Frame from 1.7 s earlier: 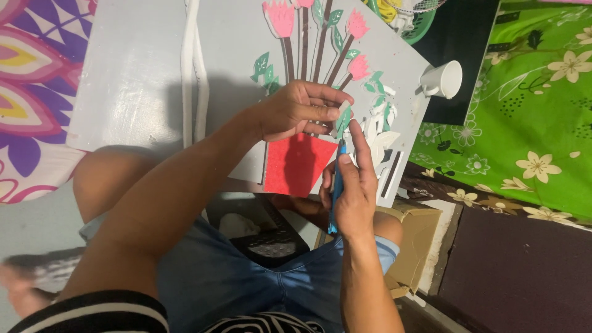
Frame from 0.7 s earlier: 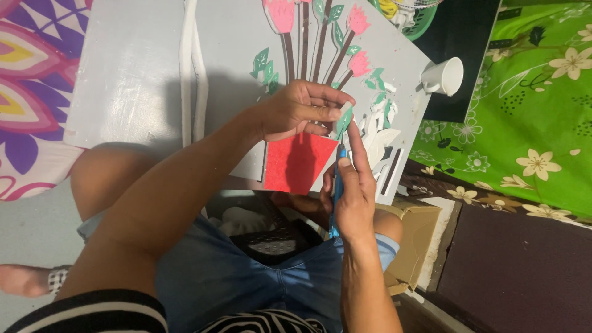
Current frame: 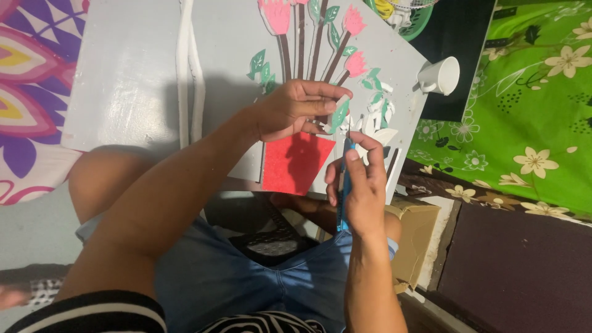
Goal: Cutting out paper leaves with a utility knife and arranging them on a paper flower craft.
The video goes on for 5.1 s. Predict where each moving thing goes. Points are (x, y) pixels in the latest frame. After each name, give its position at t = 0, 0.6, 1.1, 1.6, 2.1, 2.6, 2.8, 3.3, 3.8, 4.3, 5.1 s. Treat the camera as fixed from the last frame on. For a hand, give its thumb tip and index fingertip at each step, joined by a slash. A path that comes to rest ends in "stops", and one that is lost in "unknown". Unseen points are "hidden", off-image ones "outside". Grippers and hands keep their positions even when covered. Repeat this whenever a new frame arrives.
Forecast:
right hand: (354, 154)/(350, 132) (362, 146)/(354, 123) (360, 145)/(351, 124) (352, 151)/(342, 131) (360, 151)/(350, 130) (352, 159)/(341, 140) (355, 156)/(345, 137) (354, 159)/(349, 134) (346, 158)/(343, 134) (355, 164)/(350, 138) (357, 162)/(343, 145)

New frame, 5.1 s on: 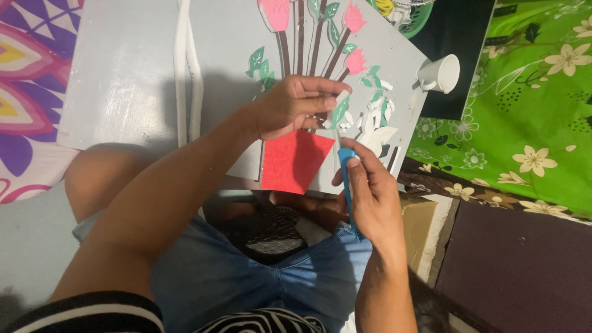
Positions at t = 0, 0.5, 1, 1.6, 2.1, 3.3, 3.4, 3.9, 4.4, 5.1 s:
blue utility knife: (349, 189) (362, 147) (349, 171) (339, 172) (339, 170) (336, 177) stops
left hand: (332, 102)/(344, 93) (336, 111)/(348, 99) (331, 101)/(345, 87) (334, 106)/(348, 91) (335, 107)/(348, 93) (335, 109)/(349, 97) stops
right hand: (357, 160)/(343, 143) (345, 126)/(356, 118) (370, 145)/(356, 122) (356, 142)/(346, 116) (357, 140)/(347, 116) (353, 148)/(346, 120) stops

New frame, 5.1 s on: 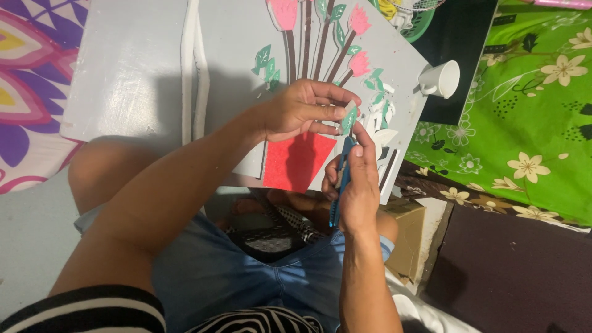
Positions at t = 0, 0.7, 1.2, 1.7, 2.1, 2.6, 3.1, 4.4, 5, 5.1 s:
blue utility knife: (342, 178) (344, 180) (347, 183) (347, 182) (347, 184) (349, 187) (348, 186) (350, 190) (354, 194) (355, 189)
left hand: (344, 113)/(356, 100) (343, 109)/(359, 98) (341, 112)/(356, 103) (341, 113)/(355, 105) (341, 115)/(354, 105) (341, 117)/(354, 107) (344, 118)/(357, 108) (343, 123)/(355, 113) (344, 117)/(357, 107) (345, 116)/(360, 105)
right hand: (359, 147)/(354, 123) (362, 151)/(356, 122) (360, 153)/(350, 128) (361, 152)/(352, 129) (357, 154)/(349, 131) (362, 159)/(353, 132) (361, 157)/(353, 132) (362, 159)/(351, 135) (369, 162)/(358, 135) (373, 160)/(359, 131)

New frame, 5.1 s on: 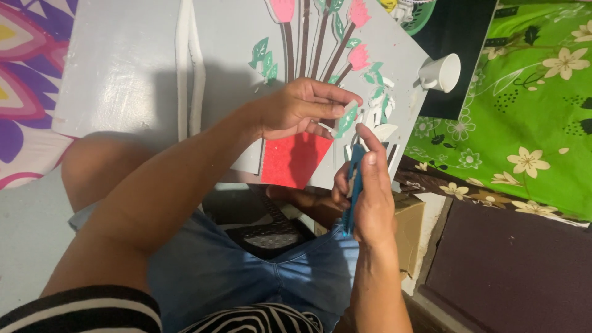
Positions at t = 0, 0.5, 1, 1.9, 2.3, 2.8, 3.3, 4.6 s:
blue utility knife: (353, 185) (365, 138) (357, 145) (355, 144) (351, 154) (341, 160) (342, 160) (340, 167)
green paper leaf with white foam backing: (347, 119) (345, 115) (342, 109) (342, 111) (344, 101) (345, 91) (347, 95) (347, 96)
left hand: (344, 111)/(359, 99) (344, 110)/(362, 97) (339, 125)/(353, 91) (343, 110)/(352, 88) (339, 101)/(351, 76) (338, 93)/(349, 65) (340, 98)/(352, 70) (343, 100)/(352, 73)
right hand: (372, 155)/(358, 126) (349, 117)/(354, 113) (337, 126)/(353, 118) (336, 126)/(346, 119) (375, 128)/(355, 112) (361, 128)/(353, 101) (363, 128)/(355, 103) (356, 134)/(352, 107)

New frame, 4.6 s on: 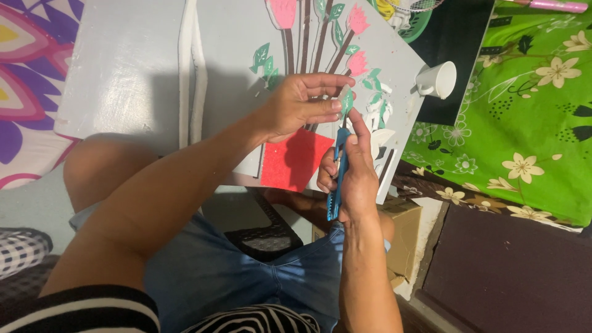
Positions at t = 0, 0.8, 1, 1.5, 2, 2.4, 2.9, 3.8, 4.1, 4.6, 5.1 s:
green paper leaf with white foam backing: (346, 101) (349, 104) (349, 105) (349, 106) (350, 106) (350, 107) (347, 103) (347, 113) stops
right hand: (355, 138)/(351, 112) (363, 139)/(355, 111) (363, 138)/(355, 112) (361, 138)/(354, 112) (363, 143)/(355, 115) (363, 143)/(355, 115) (359, 152)/(343, 125) (362, 143)/(346, 122) (362, 142)/(346, 122) (358, 144)/(345, 122) (359, 147)/(348, 122)

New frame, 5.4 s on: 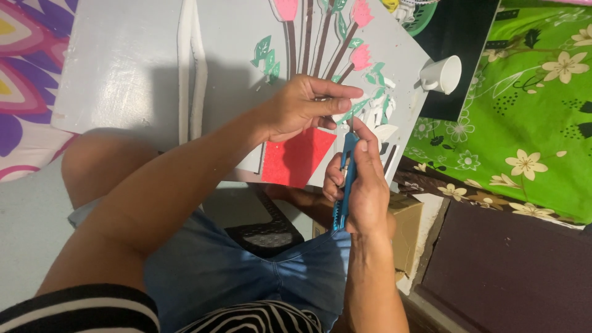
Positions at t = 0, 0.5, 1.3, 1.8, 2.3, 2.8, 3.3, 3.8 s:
blue utility knife: (346, 177) (346, 178) (345, 180) (354, 181) (380, 212) (378, 211) (376, 210) (389, 176)
green paper leaf with white foam backing: (352, 110) (350, 110) (351, 111) (352, 104) (334, 87) (327, 74) (315, 67) (298, 47)
left hand: (351, 103)/(361, 87) (348, 103)/(358, 87) (350, 105)/(360, 89) (344, 100)/(359, 80) (326, 83)/(343, 69) (323, 85)/(335, 58) (314, 72)/(323, 47) (299, 58)/(300, 30)
right hand: (365, 143)/(351, 119) (360, 143)/(348, 119) (361, 145)/(348, 121) (375, 154)/(362, 123) (377, 197)/(372, 176) (381, 194)/(367, 188) (379, 193)/(364, 187) (389, 156)/(384, 146)

